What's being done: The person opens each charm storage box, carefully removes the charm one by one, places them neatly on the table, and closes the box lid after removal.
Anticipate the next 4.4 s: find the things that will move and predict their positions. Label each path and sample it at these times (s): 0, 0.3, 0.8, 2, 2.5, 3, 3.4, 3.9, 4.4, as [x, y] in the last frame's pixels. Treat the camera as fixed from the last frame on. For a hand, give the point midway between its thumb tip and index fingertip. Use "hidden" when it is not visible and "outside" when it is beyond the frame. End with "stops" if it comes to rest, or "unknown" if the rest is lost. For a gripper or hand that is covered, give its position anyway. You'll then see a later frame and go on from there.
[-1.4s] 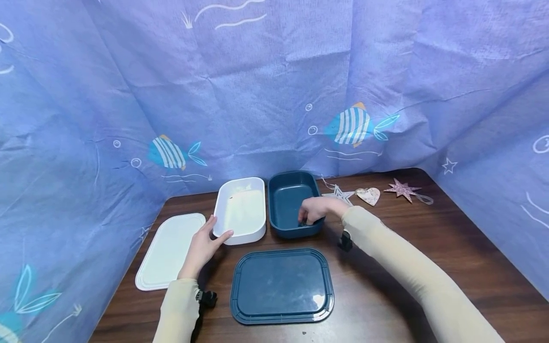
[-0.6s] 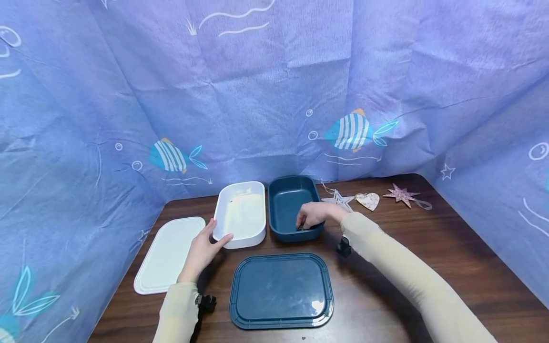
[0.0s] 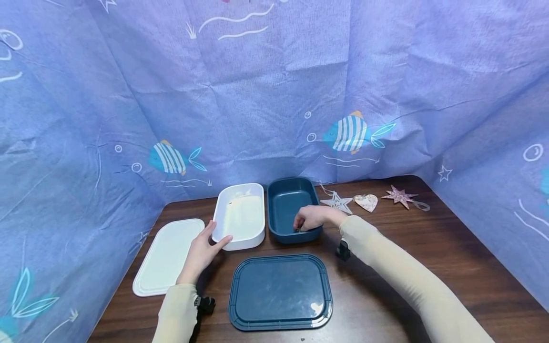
dark brown pine cone: hidden hidden hidden [347, 190] [368, 195] [377, 208] [379, 219] [378, 224] [378, 223]
right hand: [299, 231] [297, 231] [296, 217] [343, 185] [366, 189] [380, 203] [380, 215] stops

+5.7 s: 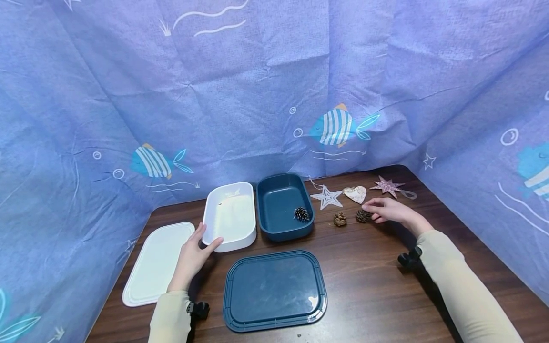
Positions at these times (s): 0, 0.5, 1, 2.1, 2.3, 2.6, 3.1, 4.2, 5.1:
white-tipped pine cone: [302, 214] [302, 214] [302, 214] [302, 214] [302, 214] [302, 214] [302, 214] [293, 219] [285, 222]
right hand: [364, 209] [370, 206] [370, 191] [312, 151] [306, 152] [298, 163] [289, 183] [289, 218] [284, 223]

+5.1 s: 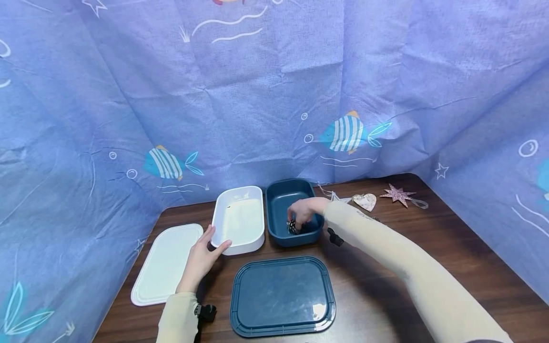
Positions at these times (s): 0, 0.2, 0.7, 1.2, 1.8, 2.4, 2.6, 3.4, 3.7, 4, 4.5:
white-tipped pine cone: [293, 227] [290, 221] [291, 203] [311, 186] [356, 180] [391, 194] [396, 200] [401, 215] stops
right hand: [293, 227] [290, 223] [290, 208] [310, 188] [356, 181] [392, 194] [397, 199] [405, 218] stops

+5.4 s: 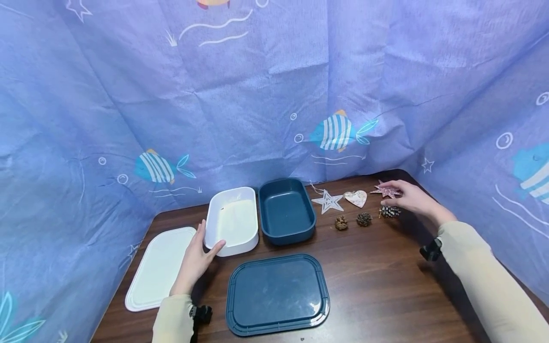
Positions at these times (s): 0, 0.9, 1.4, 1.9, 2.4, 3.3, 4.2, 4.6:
dark teal box lid: [278, 294] [278, 294] [278, 294] [280, 293] [280, 289] [290, 250] [301, 189] [277, 167]
left hand: [212, 231] [234, 266] [231, 281] [233, 285] [234, 288] [261, 267] [275, 231] [252, 189]
right hand: [382, 195] [330, 236] [322, 264] [318, 272] [314, 267] [322, 225] [316, 186] [317, 170]

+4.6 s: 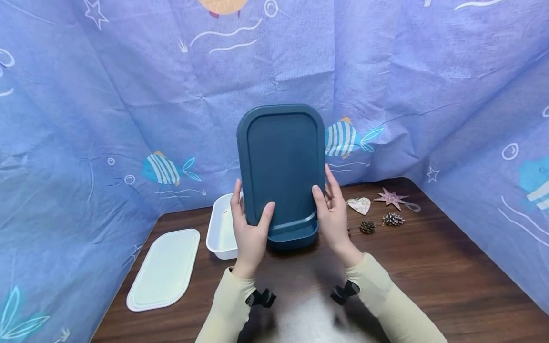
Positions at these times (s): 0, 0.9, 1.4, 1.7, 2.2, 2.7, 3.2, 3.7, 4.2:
dark teal box lid: [281, 171] [285, 197] [287, 203] [289, 206] [291, 209] stops
left hand: [257, 192] [263, 201] [264, 205] [267, 207] [269, 212] [269, 215] [270, 216] [271, 217] [280, 210]
right hand: [321, 175] [311, 195] [311, 200] [314, 201] [317, 206] unknown

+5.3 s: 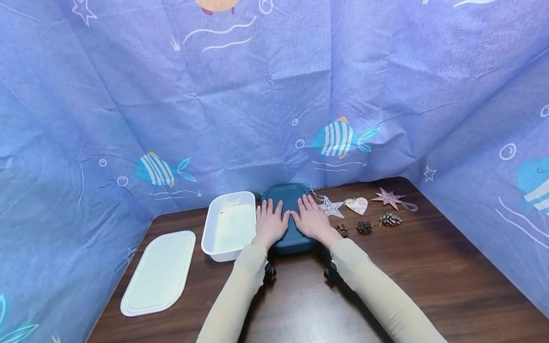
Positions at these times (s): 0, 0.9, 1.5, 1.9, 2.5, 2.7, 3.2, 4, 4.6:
white box lid: [159, 272] [159, 272] [159, 272] [159, 272] [162, 272] [166, 271] [178, 269] [176, 266] [169, 251]
right hand: [296, 206] [260, 215] [203, 254] [198, 280] [198, 294] [197, 295] [199, 293] [200, 290] [196, 272]

